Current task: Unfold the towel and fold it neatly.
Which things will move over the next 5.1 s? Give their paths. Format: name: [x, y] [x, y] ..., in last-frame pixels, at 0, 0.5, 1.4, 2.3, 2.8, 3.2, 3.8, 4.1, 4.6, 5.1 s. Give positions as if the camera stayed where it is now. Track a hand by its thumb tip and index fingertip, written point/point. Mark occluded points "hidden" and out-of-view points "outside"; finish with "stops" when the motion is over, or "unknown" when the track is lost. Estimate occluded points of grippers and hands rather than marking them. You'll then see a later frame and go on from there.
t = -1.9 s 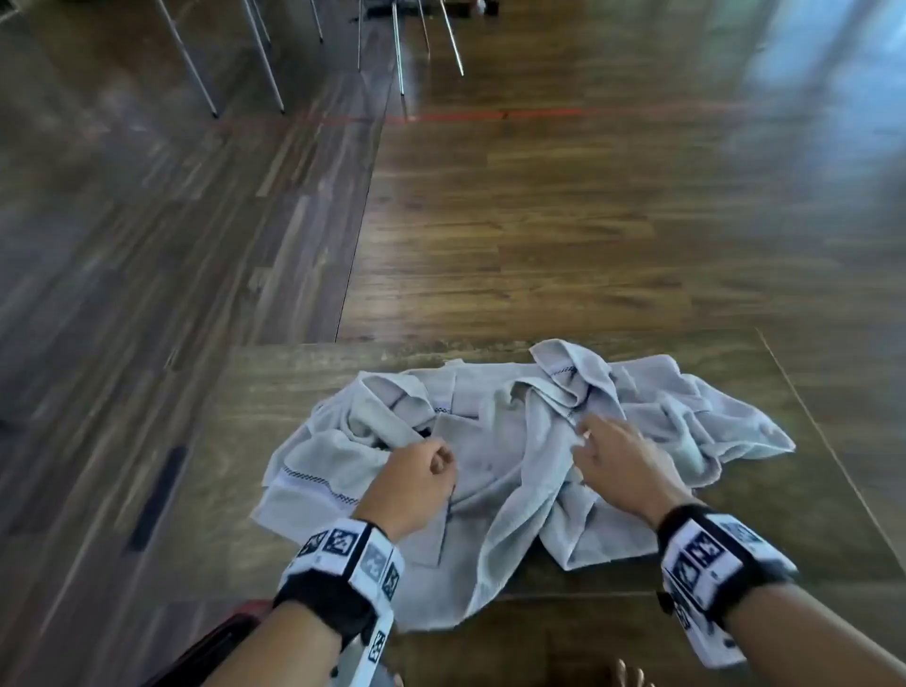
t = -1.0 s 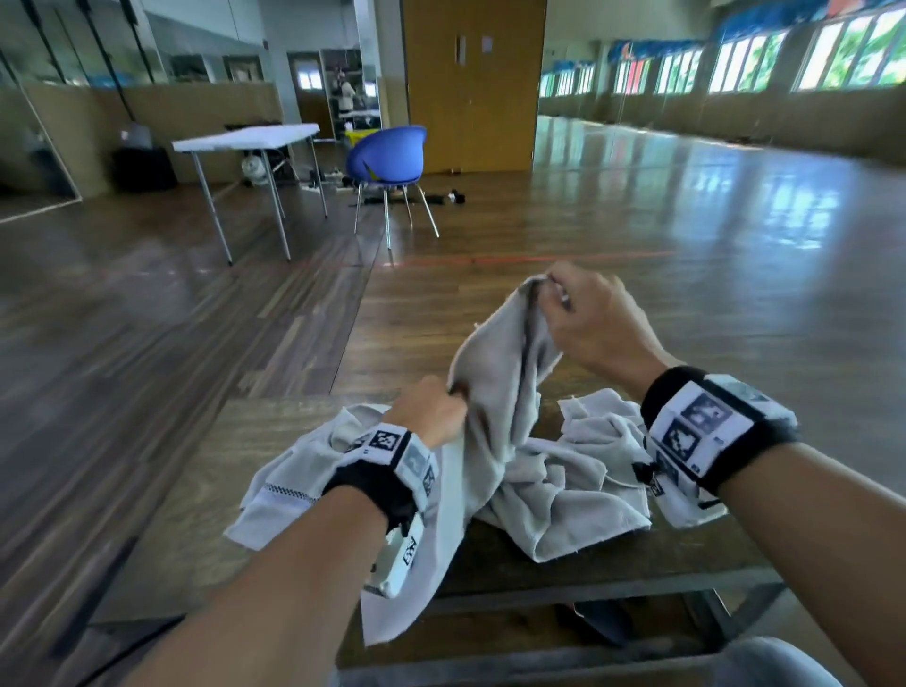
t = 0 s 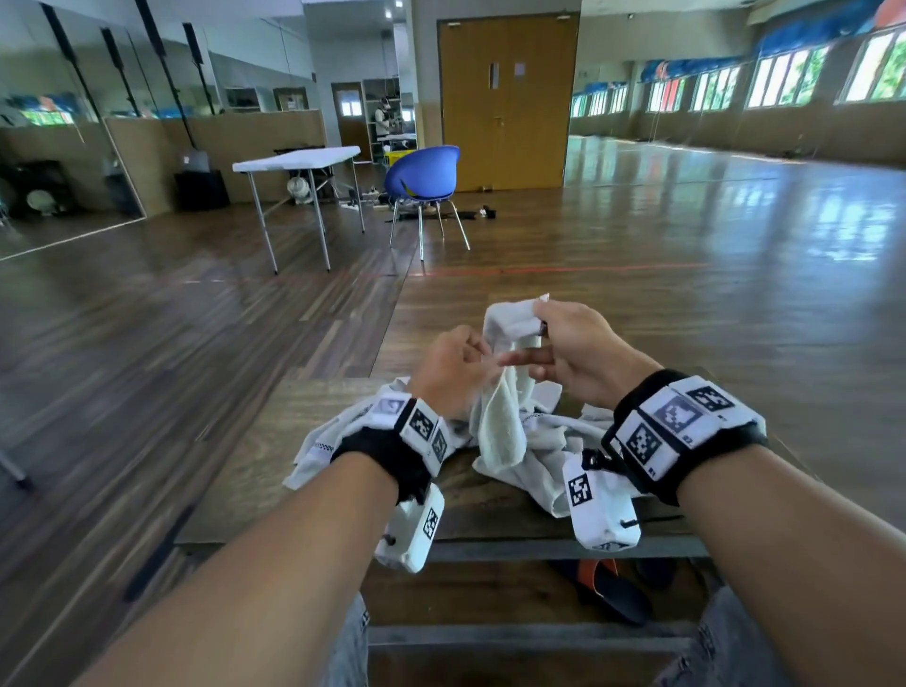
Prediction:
grey towel with checkered stripe: [504, 390] [499, 374] [464, 460] [487, 440] [492, 343] [487, 316] [475, 332] [486, 367] [492, 391] [502, 434]
left hand: [502, 361]/[489, 360] [487, 315]/[482, 334] [405, 420]/[417, 429] [465, 424]/[485, 423] [465, 311]/[479, 320] [424, 297]/[431, 308] [427, 319]/[429, 326] [411, 383]/[417, 389] [393, 397]/[380, 413] [395, 425]/[386, 432]
right hand: [539, 306]/[512, 322] [547, 320]/[565, 307] [532, 434]/[552, 449] [500, 386]/[496, 402] [516, 293]/[524, 309] [541, 278]/[541, 290] [533, 309]/[541, 326] [548, 355]/[553, 371] [578, 364]/[609, 391] [597, 394]/[600, 426]

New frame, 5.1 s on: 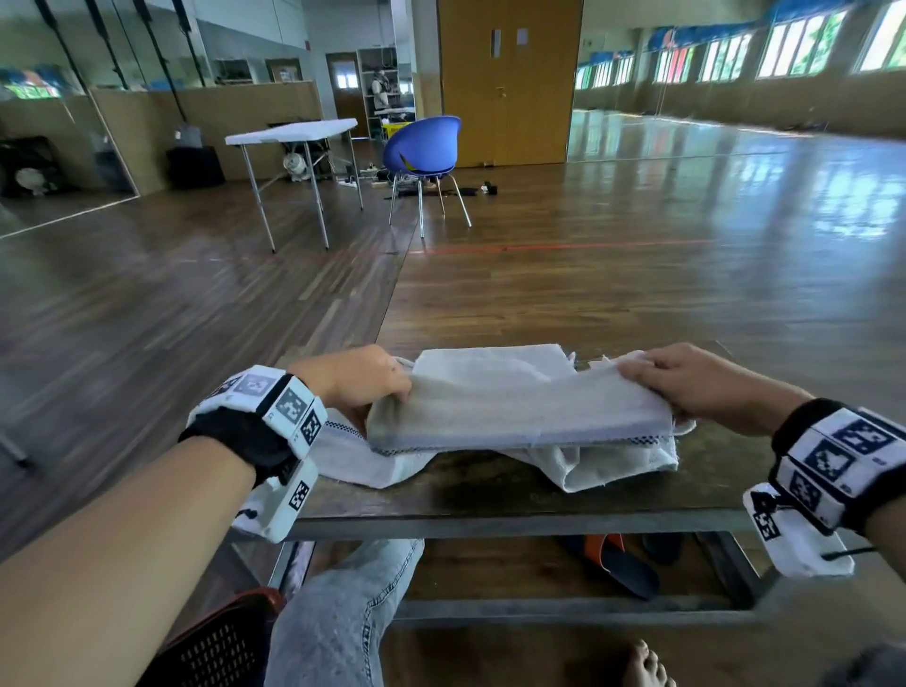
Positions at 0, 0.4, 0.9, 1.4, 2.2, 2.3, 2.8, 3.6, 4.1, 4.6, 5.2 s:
grey towel with checkered stripe: [517, 404] [523, 423] [508, 421] [512, 435] [518, 415] [529, 420] [557, 415] [562, 420] [564, 423] [571, 419] [541, 410]
left hand: [403, 396]/[393, 403] [409, 424]/[405, 435] [429, 344]/[428, 350] [443, 359]/[433, 365] [530, 373]/[525, 361] [563, 382]/[556, 376] [563, 363]/[561, 361] [573, 368]/[576, 370] [593, 376]/[577, 375] [583, 381]/[573, 385] [461, 383]/[472, 389]
right hand: [617, 362]/[620, 396] [616, 389]/[618, 419] [564, 333]/[574, 340] [540, 373]/[549, 368] [547, 392]/[556, 385] [555, 392]/[564, 382] [569, 381]/[583, 374] [578, 371]/[573, 362] [586, 370]/[585, 365] [589, 364]/[591, 366] [626, 353]/[624, 353]

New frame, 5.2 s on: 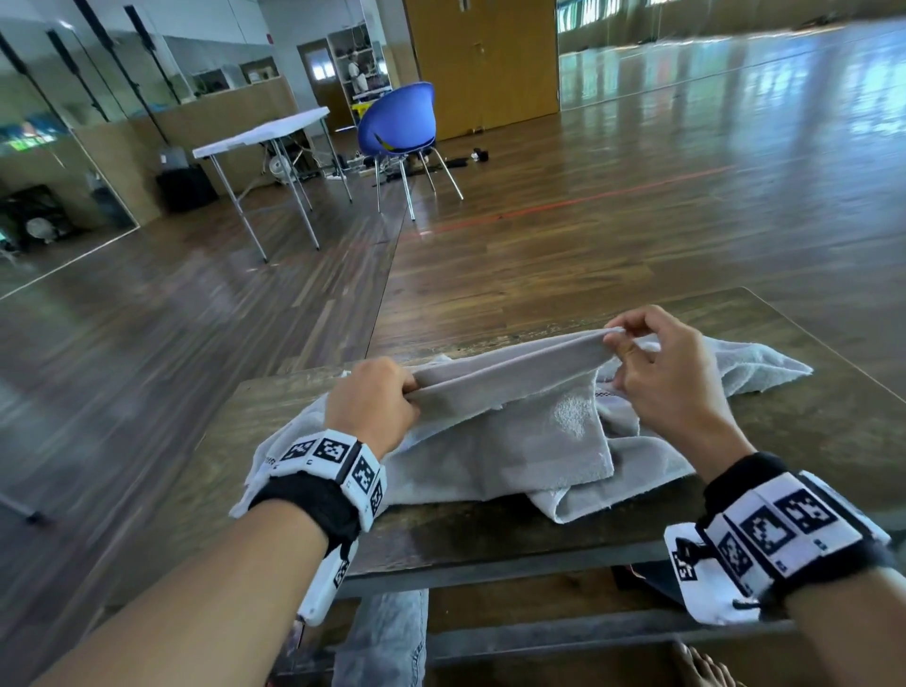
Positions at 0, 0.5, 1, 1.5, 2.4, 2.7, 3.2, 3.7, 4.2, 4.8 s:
grey towel with checkered stripe: [507, 425] [489, 432] [472, 407] [421, 271] [480, 441] [484, 446] [473, 446] [483, 449] [465, 372] [490, 460]
left hand: [403, 402]/[420, 407] [386, 415]/[398, 425] [362, 337]/[358, 342] [261, 240]/[265, 240] [368, 413]/[353, 429] [381, 424]/[374, 433] [362, 426]/[358, 429] [373, 438]/[369, 441] [341, 368]/[344, 340] [382, 503]/[369, 493]
right hand: [611, 333]/[608, 335] [621, 353]/[619, 357] [612, 301]/[611, 305] [599, 196]/[590, 202] [567, 362]/[568, 368] [553, 371]/[556, 378] [556, 372]/[556, 373] [550, 373]/[562, 385] [570, 298]/[565, 295] [626, 467]/[636, 480]

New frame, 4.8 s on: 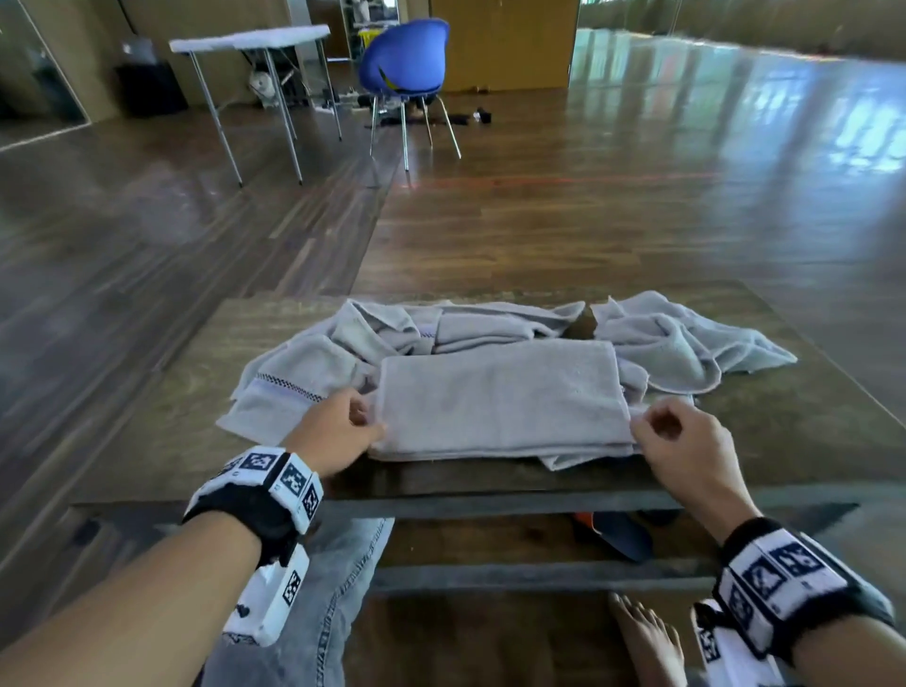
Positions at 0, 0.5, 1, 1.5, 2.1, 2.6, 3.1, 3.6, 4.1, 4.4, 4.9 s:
left hand: [386, 431]/[373, 420] [377, 424]/[353, 440] [389, 415]/[373, 410] [492, 393]/[484, 358] [490, 398]/[480, 357] [475, 401]/[452, 357] [443, 408]/[416, 360] [436, 407]/[406, 360] [436, 406]/[388, 366] [420, 403]/[366, 396] [412, 408]/[390, 406]
right hand: [632, 421]/[641, 434] [633, 421]/[644, 440] [622, 423]/[636, 408] [498, 400]/[490, 355] [500, 400]/[502, 353] [518, 399]/[541, 347] [534, 395]/[569, 351] [529, 398]/[574, 355] [472, 417]/[483, 366] [472, 421]/[483, 368] [498, 433]/[497, 390]

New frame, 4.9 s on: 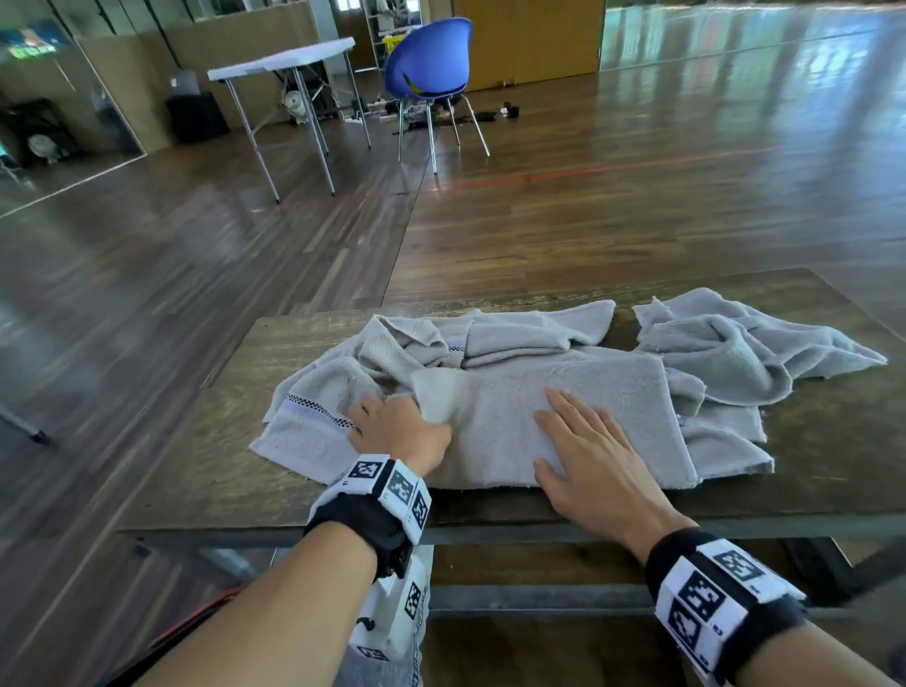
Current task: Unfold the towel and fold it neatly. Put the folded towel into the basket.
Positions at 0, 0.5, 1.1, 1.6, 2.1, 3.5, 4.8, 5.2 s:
grey towel with checkered stripe: [538, 422] [608, 401] [625, 397] [636, 396] [641, 405] [604, 411] [592, 414] [551, 392]
left hand: [442, 428]/[419, 426] [639, 399]/[610, 366] [698, 481]/[679, 446] [716, 456]/[704, 448] [668, 423]/[661, 399] [594, 397]/[576, 352] [576, 398]/[535, 405] [541, 345]/[525, 369]
right hand: [534, 456]/[531, 408] [654, 362]/[607, 401] [691, 428]/[701, 412] [722, 419]/[710, 464] [706, 442]/[708, 447] [614, 409]/[641, 361] [615, 409]/[646, 365] [597, 345]/[636, 334]

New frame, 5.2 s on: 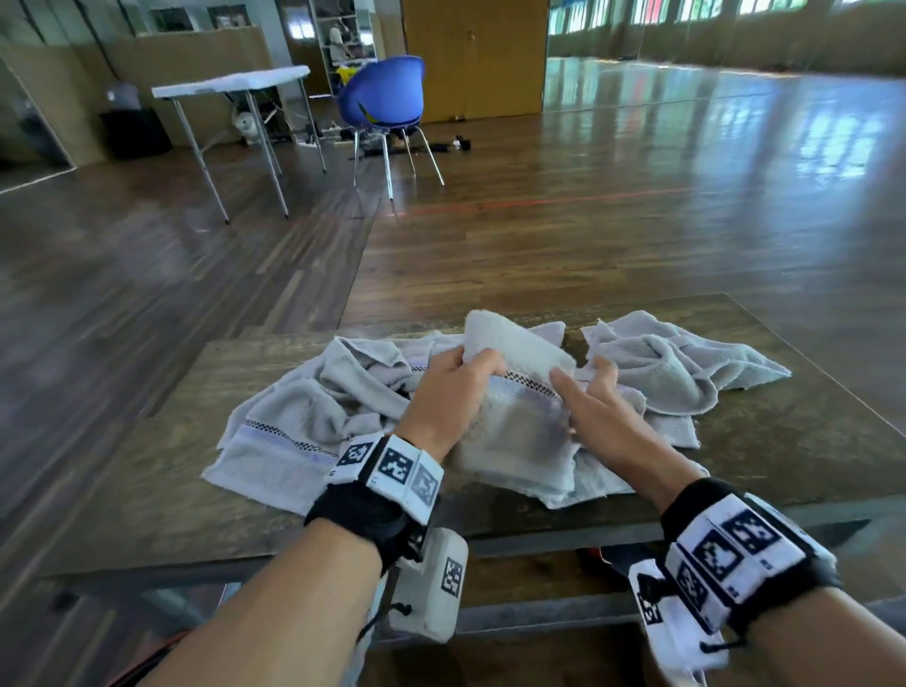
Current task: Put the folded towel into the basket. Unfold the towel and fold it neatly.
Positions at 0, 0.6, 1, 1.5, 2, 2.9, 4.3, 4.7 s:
grey towel with checkered stripe: [512, 408] [100, 480] outside outside outside outside hidden hidden
second grey towel with checkered stripe: [609, 467] hidden hidden hidden hidden hidden [538, 441] [563, 433]
left hand: [503, 364]/[488, 386] [51, 450]/[59, 465] outside outside outside outside [480, 408]/[474, 428] [524, 405]/[521, 406]
right hand: [552, 364]/[586, 354] [172, 421]/[217, 374] outside outside outside outside [512, 389]/[518, 404] [569, 389]/[567, 398]

